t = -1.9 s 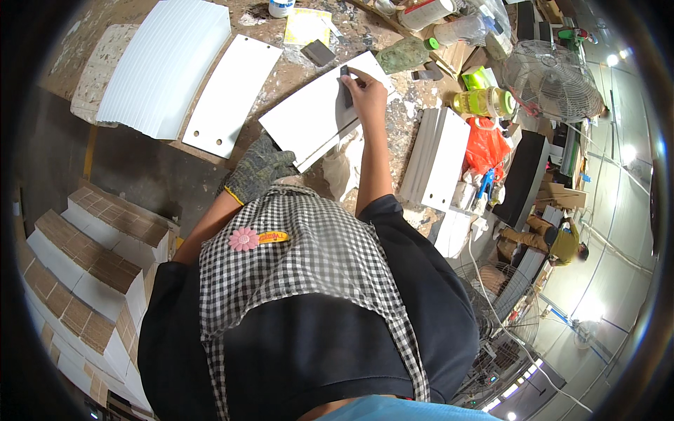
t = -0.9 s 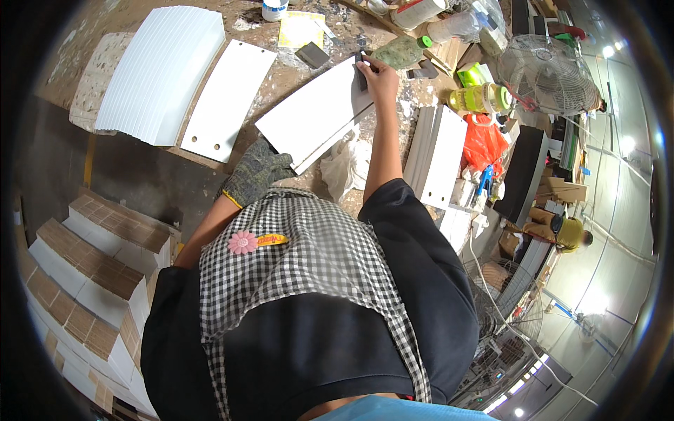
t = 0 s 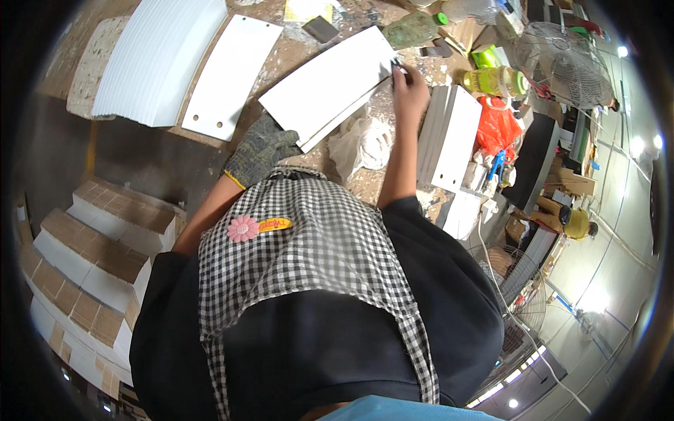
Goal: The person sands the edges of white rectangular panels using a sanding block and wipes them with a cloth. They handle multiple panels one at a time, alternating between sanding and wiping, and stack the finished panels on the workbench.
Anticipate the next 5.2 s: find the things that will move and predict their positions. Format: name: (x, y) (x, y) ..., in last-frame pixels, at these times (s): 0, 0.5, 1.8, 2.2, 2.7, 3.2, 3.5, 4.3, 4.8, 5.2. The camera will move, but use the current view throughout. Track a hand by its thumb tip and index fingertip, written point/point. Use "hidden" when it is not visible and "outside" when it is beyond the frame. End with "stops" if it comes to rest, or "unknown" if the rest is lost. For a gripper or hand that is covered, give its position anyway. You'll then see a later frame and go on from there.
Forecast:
white rectangular panel with holes: (329, 84) (330, 86) (352, 74) (329, 86) (335, 81) (333, 83) (336, 81) (332, 81) (327, 83) (325, 74)
white wiping cloth: (360, 144) (360, 144) (290, 78) (407, 42) (334, 164) (386, 104) (348, 134) (390, 141) (388, 56) (441, 63)
thin dark scraper blade: (398, 66) hidden (391, 173) stops
left hand: (295, 150)/(291, 140) (288, 153)/(290, 138) (289, 126)/(293, 115) (287, 143)/(290, 117) (288, 112)/(293, 104) (293, 124)/(290, 104) (291, 123)/(289, 105) (296, 121)/(290, 102) (298, 127)/(296, 107) (282, 112)/(274, 98)
right hand: (394, 69)/(398, 68) (373, 156)/(386, 147) (301, 108)/(299, 82) (407, 47)/(413, 45) (327, 160)/(332, 150) (371, 89)/(377, 95) (317, 122)/(337, 133) (402, 126)/(401, 124) (361, 54)/(373, 57) (452, 57)/(447, 58)

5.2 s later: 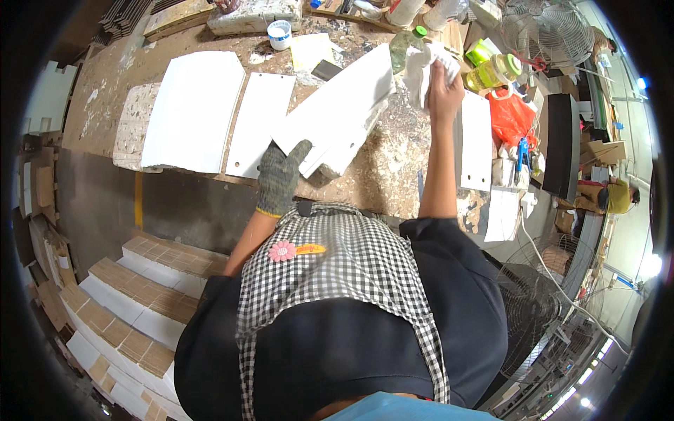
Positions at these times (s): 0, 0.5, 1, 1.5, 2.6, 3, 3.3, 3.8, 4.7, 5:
white rectangular panel with holes: (337, 107) (359, 110) (347, 133) (338, 137) (341, 108) (334, 123) (336, 106) (400, 110) (480, 140) (480, 140)
white wiping cloth: (428, 69) (418, 70) (332, 110) (364, 93) (416, 107) (376, 60) (394, 112) (389, 126) (379, 151) (379, 151)
left hand: (309, 147)/(300, 137) (315, 163)/(315, 139) (325, 177)/(334, 159) (278, 160)/(300, 157) (305, 161)/(295, 144) (313, 166)/(305, 150) (298, 159)/(292, 147) (342, 172)/(343, 151) (277, 166)/(240, 143) (275, 164)/(235, 144)
right hand: (438, 62)/(436, 65) (429, 57)/(426, 60) (337, 112)/(343, 100) (343, 103)/(364, 91) (412, 120)/(411, 115) (379, 56)/(383, 48) (396, 94)/(401, 110) (422, 120)/(410, 116) (420, 105)/(421, 96) (391, 109)/(395, 98)

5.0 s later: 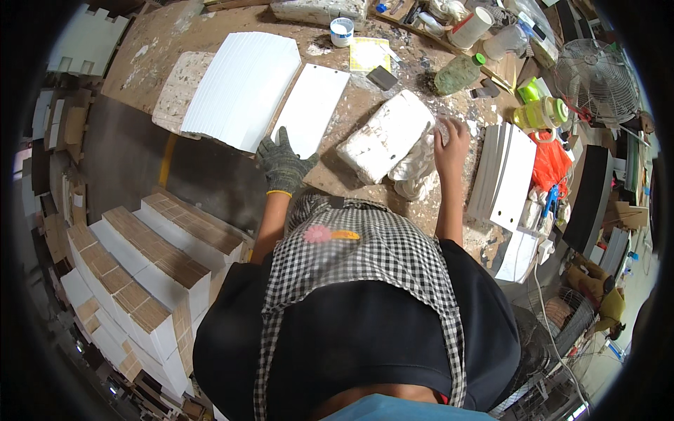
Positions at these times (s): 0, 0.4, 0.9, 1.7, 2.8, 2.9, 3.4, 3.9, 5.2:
white rectangular panel with holes: (310, 109) (322, 104) (402, 122) (383, 134) (385, 112) (412, 108) (388, 137) (385, 141) (391, 123)
white wiping cloth: (417, 168) (410, 172) (365, 148) (333, 195) (412, 150) (339, 154) (459, 114) (447, 84) (441, 117)
left hand: (314, 157)/(278, 129) (315, 170)/(301, 139) (368, 174)/(352, 131) (299, 138)/(322, 140) (333, 149)/(327, 136) (339, 151)/(332, 136) (353, 185)/(370, 173) (348, 188)/(363, 173) (333, 162)/(327, 144)
right hand: (437, 129)/(443, 119) (411, 161)/(421, 149) (360, 155)/(354, 128) (337, 207)/(323, 190) (407, 155)/(414, 134) (342, 160)/(349, 138) (457, 113)/(450, 102) (449, 78)/(453, 73) (451, 108)/(457, 108)

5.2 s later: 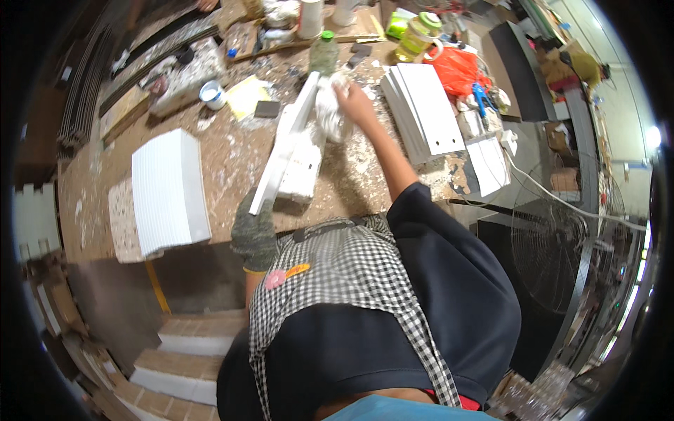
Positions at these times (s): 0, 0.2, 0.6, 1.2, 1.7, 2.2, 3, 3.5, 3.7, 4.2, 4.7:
white rectangular panel with holes: (285, 142) (301, 142) (389, 117) (427, 108) stops
white rectangular panel with holes: hidden hidden hidden hidden (193, 172) (198, 175) (297, 167) (295, 157) (298, 156) (301, 152) (304, 149)
white wiping cloth: (332, 105) (337, 173) (343, 165) (343, 165) (343, 165) (342, 160) (297, 83) (293, 199) (339, 176) (329, 168) (329, 168)
thin dark scraper blade: (394, 174) (394, 174) (394, 174) (394, 174) (394, 174) (394, 174) (394, 174) (394, 174) (397, 173) (405, 172) (388, 123)
left hand: (265, 204)/(253, 193) (286, 202)/(275, 181) (280, 194)/(277, 170) (193, 221)/(177, 207) (205, 218)/(192, 208) (201, 216)/(187, 211) (253, 198)/(264, 192) (277, 212)/(276, 199) (281, 210)/(276, 202) (285, 204)/(280, 193) (290, 204)/(279, 191)
right hand: (332, 92)/(340, 88) (327, 139)/(333, 128) (415, 114)/(415, 107) (415, 107)/(440, 81) (396, 104)/(410, 87) (351, 164)/(347, 141) (303, 82)/(311, 71) (326, 190)/(319, 174) (365, 157)/(365, 151) (404, 174)/(411, 172) (387, 133)/(394, 127)

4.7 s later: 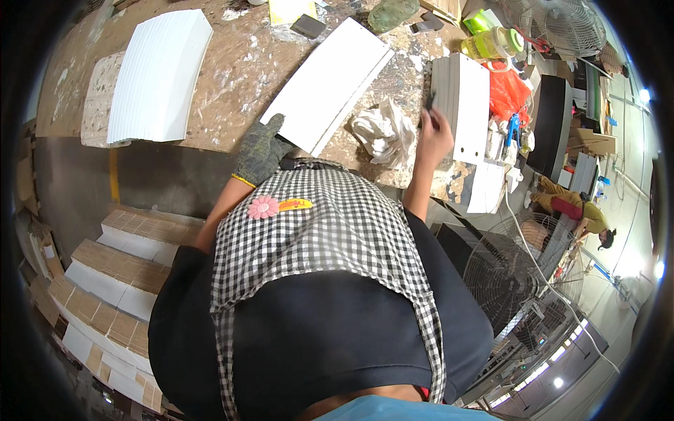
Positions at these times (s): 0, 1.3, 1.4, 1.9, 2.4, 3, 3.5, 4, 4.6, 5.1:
thin dark scraper blade: (430, 104) (331, 59) (335, 53) (325, 69) (325, 68) (321, 72) (335, 60) (305, 75) (336, 49) (322, 53)
right hand: (421, 112)/(429, 109) (330, 67)/(336, 53) (331, 66)/(337, 51) (325, 73)/(331, 59) (325, 71)/(331, 57) (318, 80)/(324, 64) (333, 66)/(338, 50) (318, 76)/(315, 68) (335, 57)/(333, 49) (327, 72)/(321, 62)

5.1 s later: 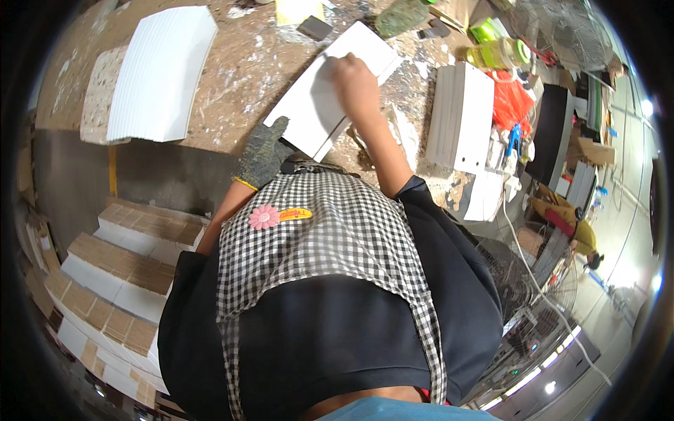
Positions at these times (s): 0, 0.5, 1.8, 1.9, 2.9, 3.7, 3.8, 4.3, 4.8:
white rectangular panel with holes: (327, 91) (329, 87) (319, 96) (337, 76) (335, 81) (341, 77) stops
white wiping cloth: (398, 133) (398, 133) (341, 39) (281, 83) (377, 135) stops
thin dark scraper blade: (330, 58) (427, 144) hidden hidden (410, 150) (313, 96) (319, 92) stops
left hand: (287, 148)/(286, 122) (288, 145)/(283, 121) (294, 139)/(291, 121) (290, 121)/(290, 106) (292, 127)/(292, 115) (296, 143)/(298, 126) (293, 143)/(297, 127) (291, 143)/(297, 127) (301, 144)/(298, 127)
right hand: (333, 77)/(328, 66) (433, 140)/(434, 137) (346, 31)/(356, 25) (285, 99)/(294, 72) (407, 157)/(411, 163) (315, 108)/(318, 83) (316, 110)/(319, 87) (320, 107)/(320, 83) (320, 101)/(323, 77)

